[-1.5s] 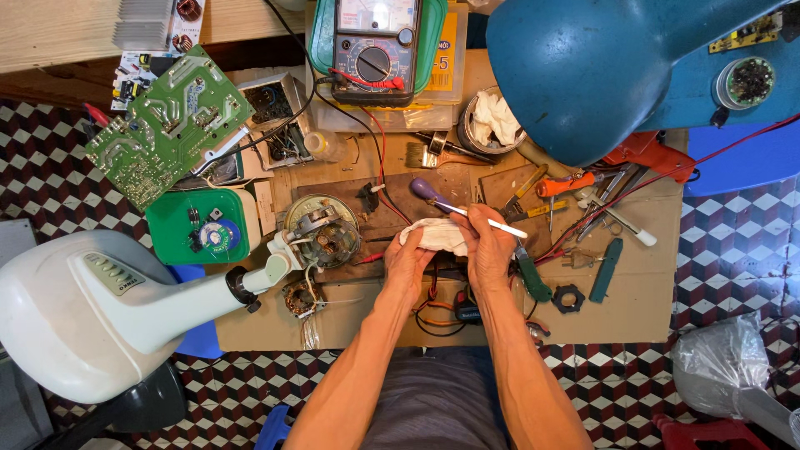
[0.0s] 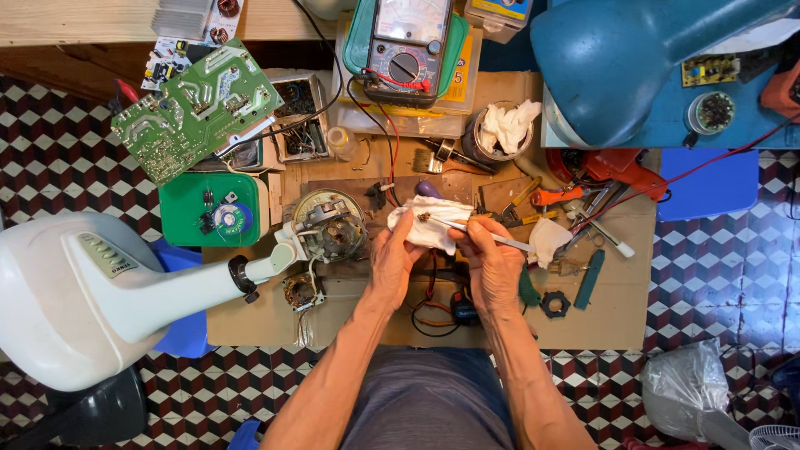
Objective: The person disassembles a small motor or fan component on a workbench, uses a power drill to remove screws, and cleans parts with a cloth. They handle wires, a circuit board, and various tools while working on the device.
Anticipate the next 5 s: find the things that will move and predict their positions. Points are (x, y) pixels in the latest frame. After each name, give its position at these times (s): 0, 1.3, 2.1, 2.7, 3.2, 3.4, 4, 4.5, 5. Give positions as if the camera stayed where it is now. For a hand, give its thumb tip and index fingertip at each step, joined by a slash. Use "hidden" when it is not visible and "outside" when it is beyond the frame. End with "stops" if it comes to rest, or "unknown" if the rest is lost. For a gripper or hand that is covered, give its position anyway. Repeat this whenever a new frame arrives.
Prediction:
white cleaning cloth: (432, 222) (404, 232) (388, 241) (443, 231) (435, 234) (432, 233) (427, 241) stops
thin white-handled brush: (481, 234) (598, 277) (544, 223) stops
metal tweezers: hidden hidden hidden (482, 231) (469, 241) (470, 242) (484, 254) (480, 261) (454, 269)
small white tissue scrap: (548, 240) (584, 268) (480, 173) stops
small brass bushing: (424, 217) hidden hidden (424, 226) (425, 231) (423, 227) hidden hidden (407, 241)
left hand: (405, 216)/(418, 212) (384, 230)/(386, 216) (363, 242)/(368, 229) (408, 229)/(420, 211) (407, 227)/(423, 219) (396, 223)/(414, 215) (411, 229)/(417, 221) (401, 230)/(411, 225) (398, 235)/(410, 227)
right hand: (477, 226)/(472, 220) (579, 275)/(591, 277) (470, 198)/(480, 185) (447, 237)/(444, 224) (445, 244)/(441, 233) (445, 244)/(441, 234) (468, 248)/(465, 244) (505, 259)/(483, 254) (446, 277)/(449, 256)

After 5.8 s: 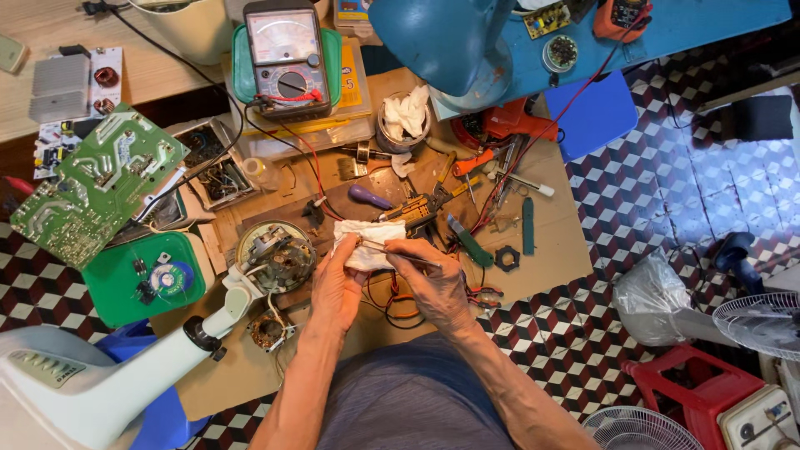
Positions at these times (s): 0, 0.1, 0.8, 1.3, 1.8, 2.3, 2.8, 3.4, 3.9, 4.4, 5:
white cleaning cloth: (369, 243) (373, 243) (326, 311) (330, 333) (331, 332) (348, 308) (344, 301) (344, 270) (352, 257) (389, 243) (349, 212)
metal tweezers: (400, 254) (404, 252) (331, 233) (323, 236) (345, 235) (393, 177) (394, 188) (405, 194) (403, 213) (416, 200) hidden
small brass bushing: (360, 240) (362, 241) (309, 236) (307, 235) (325, 234) (369, 178) (371, 190) (381, 198) (389, 192) stops
left hand: (347, 240)/(352, 231) (351, 238)/(359, 231) (303, 307)/(310, 298) (305, 331)/(313, 322) (308, 328)/(315, 318) (324, 301)/(332, 293) (322, 293)/(329, 286) (321, 263)/(331, 257) (327, 249)/(337, 243) (378, 230)/(378, 230) (320, 204)/(335, 204)
right hand: (393, 260)/(390, 246) (401, 259)/(397, 245) (328, 239)/(325, 233) (321, 241)/(318, 232) (342, 240)/(340, 233) (388, 178)/(388, 172) (388, 191)/(388, 184) (399, 199)/(398, 192) (398, 209)/(397, 203) (399, 204)/(398, 189) (424, 196)/(430, 198)

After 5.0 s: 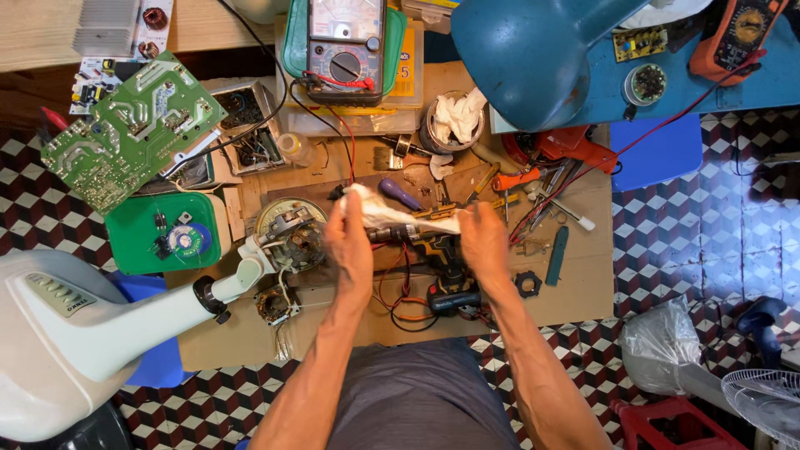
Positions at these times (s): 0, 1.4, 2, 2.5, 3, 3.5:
white cleaning cloth: (381, 210) (454, 171) stops
metal tweezers: hidden (516, 237) (477, 239) (454, 265) (421, 287) (405, 296)
torn strip of white cloth: (442, 224) (480, 235) (432, 240) (420, 271) (403, 286) (390, 296)
left hand: (354, 198)/(368, 199) (453, 179)/(444, 159) (404, 250)/(413, 241) (409, 293)/(412, 286) (391, 296)/(390, 284) (346, 308)/(357, 295)
right hand: (463, 207)/(467, 209) (492, 232)/(490, 228) (451, 229)/(451, 230) (429, 257)/(427, 258) (398, 286)/(397, 297) (384, 299)/(386, 307)

